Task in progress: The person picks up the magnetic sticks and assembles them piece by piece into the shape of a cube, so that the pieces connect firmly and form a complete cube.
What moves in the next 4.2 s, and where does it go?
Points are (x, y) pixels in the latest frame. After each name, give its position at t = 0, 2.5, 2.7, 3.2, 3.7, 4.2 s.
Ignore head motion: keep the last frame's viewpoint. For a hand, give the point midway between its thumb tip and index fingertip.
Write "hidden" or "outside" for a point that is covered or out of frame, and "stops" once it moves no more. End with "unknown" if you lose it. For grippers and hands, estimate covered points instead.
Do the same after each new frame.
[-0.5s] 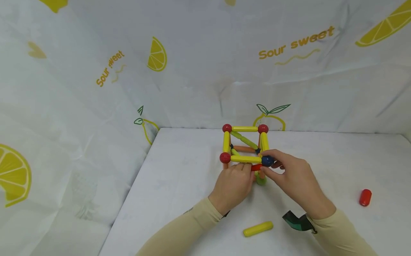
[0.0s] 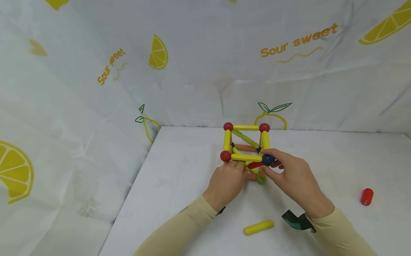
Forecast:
long yellow magnetic stick: (259, 227) (256, 219) (256, 215) (255, 183) (252, 180) (251, 156)
short red magnetic stick: (367, 196) hidden (349, 198) (296, 180) (278, 180) (274, 149)
left hand: (252, 173) (260, 222) (259, 218) (259, 187) (256, 183) (256, 161)

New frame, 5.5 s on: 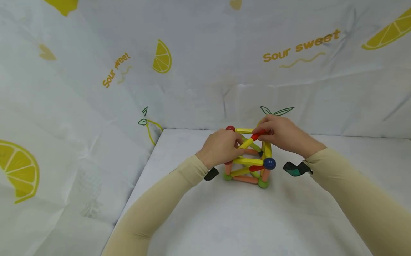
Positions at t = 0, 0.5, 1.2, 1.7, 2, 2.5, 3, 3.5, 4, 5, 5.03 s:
left hand: (249, 151) (249, 151) (248, 150) (254, 149) (255, 145) (256, 144) (256, 147) (234, 143) (222, 163) (224, 154) (221, 154)
right hand: (261, 138) (261, 139) (265, 136) (265, 163) (267, 166) (268, 166) (268, 166) (267, 166) (273, 166) stops

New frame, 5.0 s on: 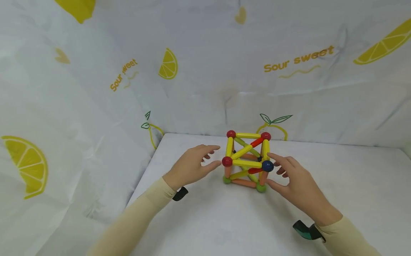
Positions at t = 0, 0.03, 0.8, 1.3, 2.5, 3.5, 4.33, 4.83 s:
long yellow magnetic stick: (241, 152) (241, 152) (242, 152) (242, 151) (242, 151) (242, 151) (248, 144) (247, 142)
short red magnetic stick: (257, 142) (257, 142) (256, 141) (257, 140) (257, 140) (258, 140) (264, 155) (261, 155)
left hand: (225, 158) (222, 158) (217, 166) (192, 161) (253, 130) (233, 162) (236, 136) (226, 138)
right hand: (274, 170) (275, 171) (269, 186) (292, 175) (271, 157) (272, 133) (281, 163) (276, 161)

